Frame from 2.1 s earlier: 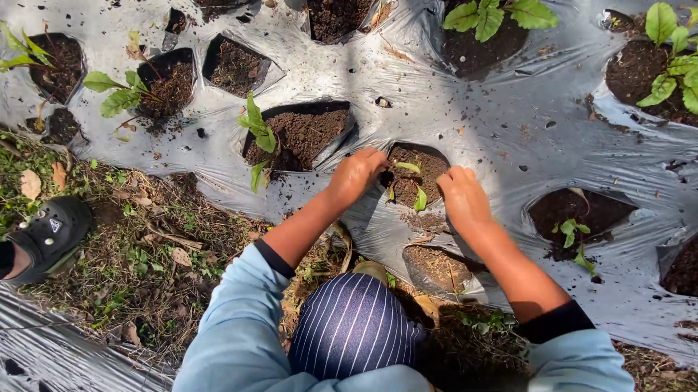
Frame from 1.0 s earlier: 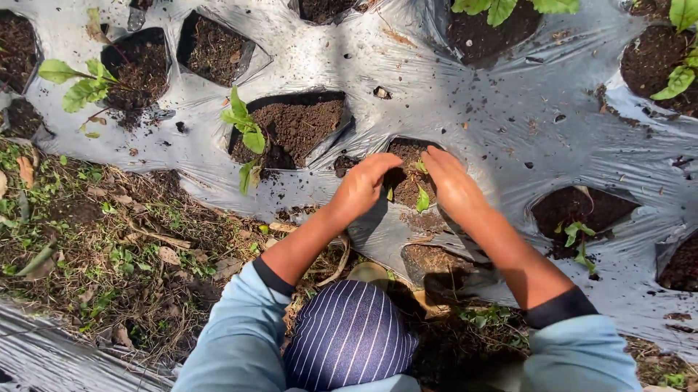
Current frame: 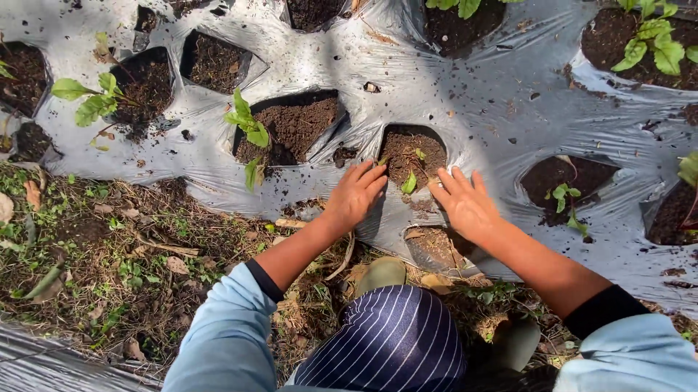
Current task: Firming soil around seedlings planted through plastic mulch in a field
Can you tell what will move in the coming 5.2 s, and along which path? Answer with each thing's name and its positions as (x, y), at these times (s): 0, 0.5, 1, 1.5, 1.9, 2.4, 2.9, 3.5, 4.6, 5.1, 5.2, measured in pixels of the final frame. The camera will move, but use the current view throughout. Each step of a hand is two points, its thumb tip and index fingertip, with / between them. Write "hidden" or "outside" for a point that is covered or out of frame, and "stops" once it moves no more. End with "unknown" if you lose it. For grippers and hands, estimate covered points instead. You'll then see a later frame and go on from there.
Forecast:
left hand: (383, 194)/(385, 176) (409, 151)/(413, 129) (423, 114)/(417, 120) (433, 42)/(423, 2) (435, 22)/outside (434, 26)/outside (425, 54)/(431, 25) (410, 143)/(436, 130) (491, 223)/(504, 209) (486, 234)/(483, 221) (515, 251)/(517, 243)
right hand: (452, 200)/(431, 185) (426, 172)/(421, 137) (443, 81)/(444, 66) (471, 41)/(486, 14) (467, 15)/outside (467, 15)/outside (456, 69)/(445, 32) (583, 148)/(564, 135) (566, 220)/(557, 204) (647, 277)/(640, 260) (657, 287)/(649, 268)

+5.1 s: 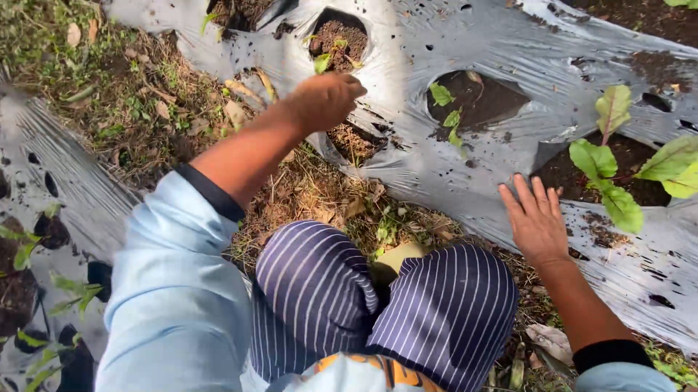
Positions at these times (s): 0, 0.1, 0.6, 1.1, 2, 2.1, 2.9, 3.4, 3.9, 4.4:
left hand: (347, 97)/(353, 89) (383, 136)/(387, 129) (543, 182)/(559, 170) (545, 176)/(563, 165) (548, 182)/(550, 165) (539, 186)/(540, 168) outside outside outside outside
right hand: (511, 209)/(502, 183) (522, 225)/(512, 197) (661, 261)/(666, 229) outside outside outside outside outside outside outside

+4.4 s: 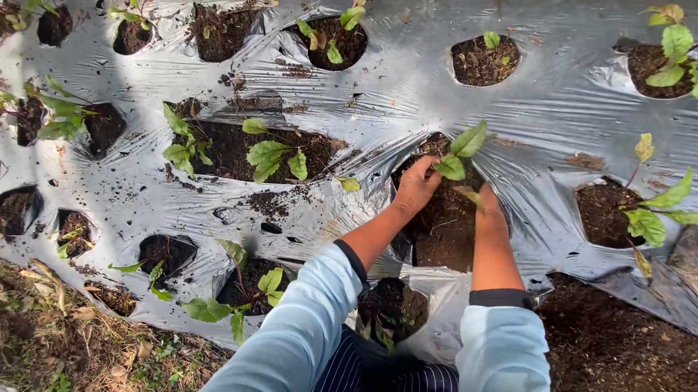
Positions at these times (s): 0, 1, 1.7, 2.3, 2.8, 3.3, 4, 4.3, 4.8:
thin seedling with green and yellowed leaves: (458, 161) (433, 175) (440, 197) stops
left hand: (440, 170)/(439, 161) (428, 177)/(425, 163) (413, 201)/(420, 182) (311, 328)/(320, 315) (370, 342)/(372, 323) outside/(389, 389) (439, 366)/(437, 351) outside outside
right hand: (446, 159)/(451, 153) (439, 180)/(441, 173) (405, 235)/(414, 214) (411, 299)/(417, 276) (372, 270)/(384, 253) (397, 338)/(396, 319) outside outside (547, 390)/(527, 375)

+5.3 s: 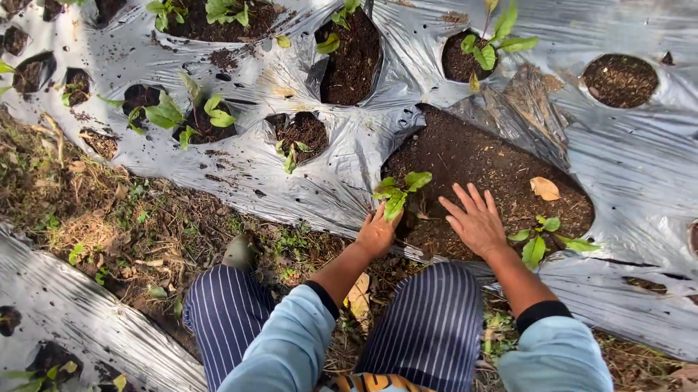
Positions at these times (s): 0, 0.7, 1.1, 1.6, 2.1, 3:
small green leafy seedling: (541, 236) (541, 236) (541, 236) (541, 236) (541, 236) (531, 214)
left hand: (392, 233)/(400, 212) (421, 235)/(428, 224) (456, 200)/(465, 191) (481, 219)/(488, 192) (487, 206)/(481, 194) (540, 216)/(530, 214)
right hand: (445, 215)/(437, 197) (448, 212)/(444, 193) (465, 247)/(457, 225) (523, 200)/(524, 193) (515, 183)/(520, 174) (550, 246)/(541, 232)

